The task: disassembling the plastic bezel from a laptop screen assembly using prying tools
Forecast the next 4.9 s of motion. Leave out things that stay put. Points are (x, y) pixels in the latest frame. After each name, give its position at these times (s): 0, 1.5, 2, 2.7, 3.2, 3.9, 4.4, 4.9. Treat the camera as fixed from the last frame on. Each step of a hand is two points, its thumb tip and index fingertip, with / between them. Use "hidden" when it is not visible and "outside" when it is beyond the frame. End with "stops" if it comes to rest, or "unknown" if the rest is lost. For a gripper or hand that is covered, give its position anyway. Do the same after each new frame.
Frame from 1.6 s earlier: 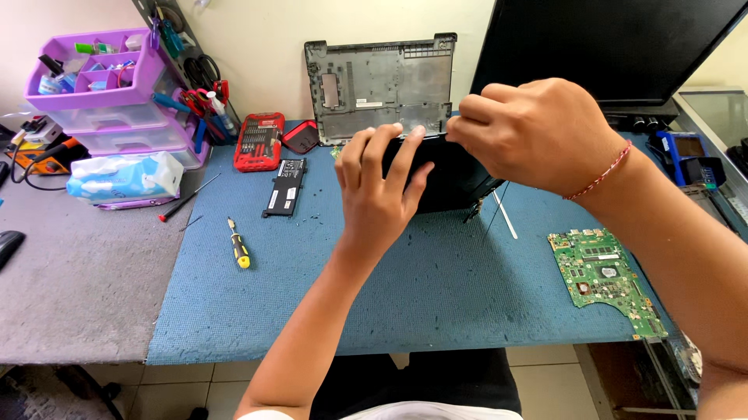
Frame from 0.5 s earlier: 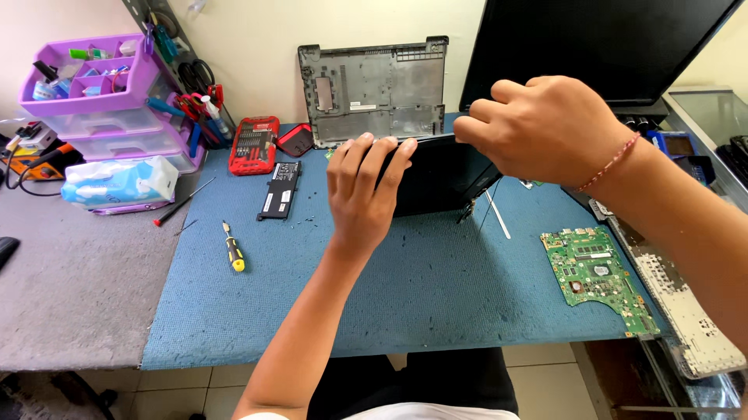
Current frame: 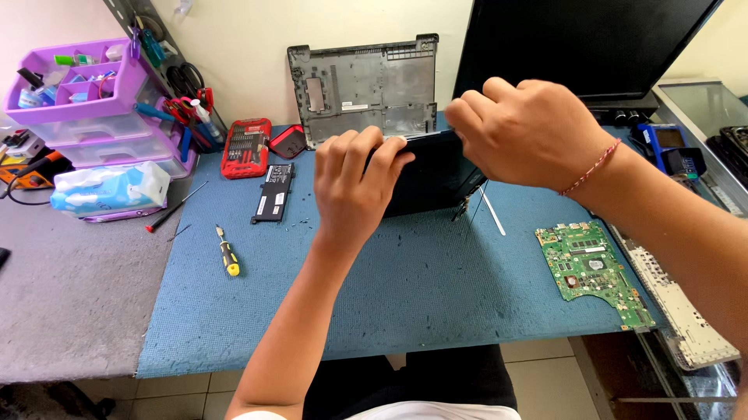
black laptop screen assembly with bezel: (421, 175) (425, 169) (422, 168) (421, 166) (422, 166) (427, 166) stops
left hand: (409, 151)/(398, 139) (406, 140)/(409, 131) (405, 148)/(403, 131) (402, 136)/(396, 127) (390, 127)/(397, 130) (394, 133)/(404, 137) (389, 130)/(402, 133) (390, 128)/(402, 131)
right hand: (458, 123)/(475, 125) (452, 124)/(455, 122) (445, 118)/(446, 129) (423, 113)/(439, 121) (445, 112)/(468, 133) (480, 111)/(488, 123) (490, 110)/(525, 124) (526, 98)/(536, 111)

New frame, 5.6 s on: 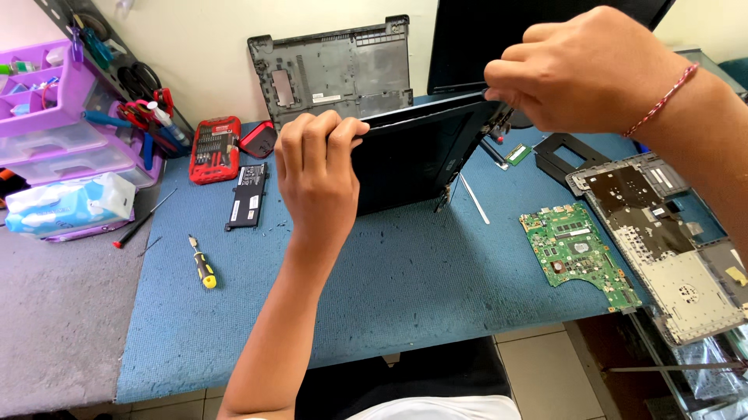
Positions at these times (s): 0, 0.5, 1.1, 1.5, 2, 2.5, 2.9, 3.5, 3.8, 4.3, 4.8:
black laptop screen assembly with bezel: (403, 159) (410, 151) (406, 150) (401, 148) (401, 149) (402, 148) (403, 148) (392, 148) (392, 152) (330, 199) (356, 228)
flat metal pry tool with yellow band: hidden (511, 92) (524, 82) (538, 96) (525, 128) (533, 121) (543, 118) (537, 122) (546, 130) (503, 196) (478, 170)
left hand: (343, 124)/(356, 125) (349, 128)/(355, 126) (342, 118)/(354, 110) (337, 114)/(353, 107) (350, 112)/(356, 103) (336, 106)/(357, 103) (339, 106)/(357, 104) (336, 129)/(290, 110) (333, 182)/(329, 173) (331, 157)/(334, 123) (369, 202)/(392, 189)
right hand: (497, 85)/(523, 89) (523, 96)/(531, 100) (487, 129)/(502, 91) (476, 118)/(506, 95) (492, 107)/(496, 103) (503, 97)/(504, 94) (507, 95)/(509, 94) (495, 102)/(509, 99) (498, 103)/(512, 103) (466, 200)/(471, 200) (483, 167)/(477, 163)

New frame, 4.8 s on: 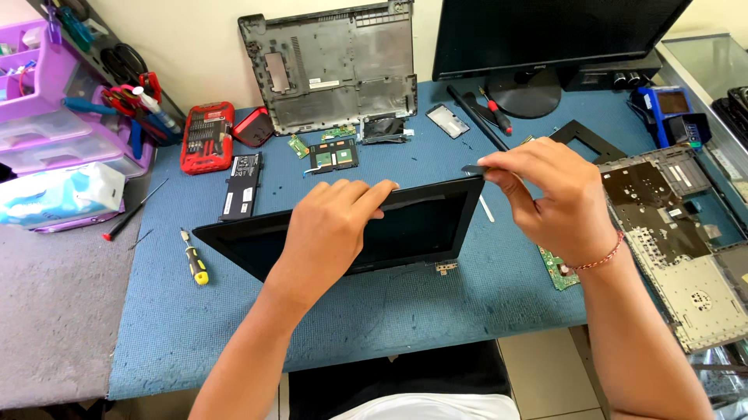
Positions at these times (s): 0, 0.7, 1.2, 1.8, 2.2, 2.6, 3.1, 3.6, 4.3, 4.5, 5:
black laptop screen assembly with bezel: (351, 231) (351, 223) (346, 224) (347, 227) (343, 232) (344, 232) (343, 233) (344, 233) (342, 236) (339, 235) (336, 237)
flat metal pry tool with yellow band: (484, 171) (470, 167) (448, 165) (427, 176) hidden hidden hidden hidden (386, 185) (381, 181) (371, 184)
left hand: (365, 202)/(389, 189) (378, 194)/(392, 176) (380, 194)/(390, 173) (383, 201)/(392, 174) (384, 197)/(381, 179) (384, 198)/(379, 177) (384, 199)/(380, 182) (386, 195)/(384, 183) (366, 211)/(355, 179) (344, 209)/(335, 191) (346, 204)/(338, 190)
right hand: (490, 168)/(483, 164) (502, 150)/(472, 164) (454, 155)/(455, 162) (431, 168)/(441, 173) (406, 174)/(413, 178) (401, 170)/(413, 178) (397, 169)/(403, 176) (394, 170)/(403, 180) (399, 181)/(394, 188) (391, 174)/(387, 181) (370, 177)/(370, 180)

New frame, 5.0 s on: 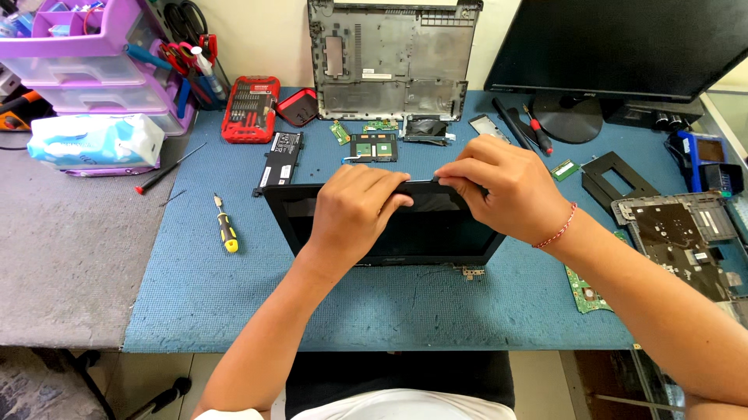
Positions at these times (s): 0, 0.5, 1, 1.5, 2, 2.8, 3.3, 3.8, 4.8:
black laptop screen assembly with bezel: (395, 224) (394, 225) (393, 226) (392, 226) (389, 226) (393, 227) (391, 231) (382, 232) (384, 230)
flat metal pry tool with yellow band: (442, 177) (467, 179) (436, 178) (405, 177) hidden hidden (388, 185) (366, 182) (371, 182)
left hand: (410, 193)/(405, 178) (410, 193)/(407, 178) (409, 196)/(406, 179) (364, 206)/(349, 176) (363, 197)/(354, 176) (364, 198)/(354, 180) (358, 210)/(348, 184) (332, 201)/(319, 178) (334, 198)/(323, 180)
right hand: (442, 170)/(442, 173) (440, 172)/(444, 175) (438, 174)/(443, 181) (409, 175)/(408, 178) (395, 176)/(396, 176) (386, 181)/(401, 189) (397, 181)/(392, 181) (371, 181)/(374, 179) (375, 176)/(382, 181)

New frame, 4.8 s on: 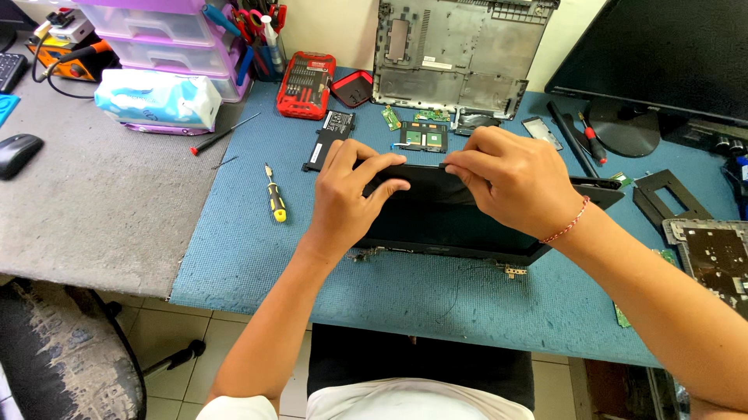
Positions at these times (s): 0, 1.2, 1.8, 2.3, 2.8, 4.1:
flat metal pry tool with yellow band: (448, 166) hidden hidden hidden hidden (529, 205)
left hand: (408, 177)/(403, 158) (405, 177)/(399, 159) (406, 179)/(400, 162) (401, 181)/(406, 161) (403, 181)/(398, 158) (402, 173)/(434, 160)
right hand: (454, 160)/(458, 166) (444, 168)/(460, 167) (446, 165)/(466, 172) (452, 174)/(455, 170) (429, 167)/(433, 172) (530, 192)/(536, 183)

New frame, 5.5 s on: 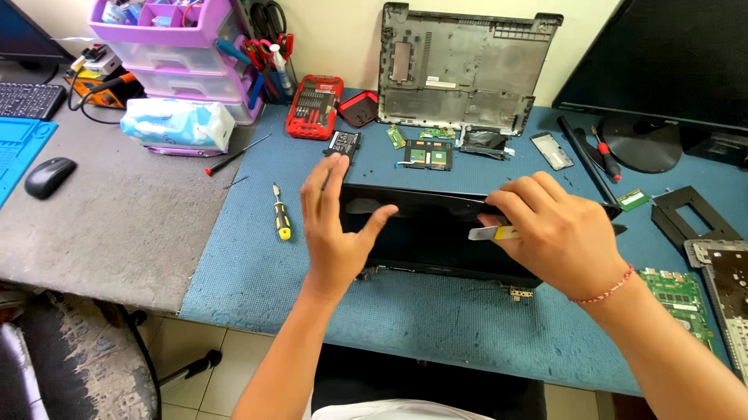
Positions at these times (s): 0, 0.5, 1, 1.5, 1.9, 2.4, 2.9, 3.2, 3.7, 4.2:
black laptop screen assembly with bezel: (462, 236) (444, 235) (435, 231) (432, 233) (435, 232) (435, 231) (436, 234) stops
flat metal pry tool with yellow band: (497, 233) (430, 187) (401, 185) (397, 184) (397, 184) (398, 186) (386, 179) (379, 174) (379, 174) hidden
left hand: (392, 203)/(345, 162) (373, 204)/(342, 171) (372, 201)/(344, 170) (371, 201)/(344, 170) (373, 200)/(340, 167) (366, 198)/(353, 181) (355, 187)/(355, 179) (357, 189)/(355, 178) (371, 202)/(347, 171) (371, 204)/(348, 173)
right hand: (487, 210)/(496, 204) (443, 181)/(435, 177) (401, 184)/(408, 188) (408, 181)/(413, 182) (406, 183)/(411, 182) (406, 186)/(416, 191) (396, 182)/(408, 185) (394, 182)/(407, 185) (390, 180)/(405, 185) (379, 187)/(394, 186)

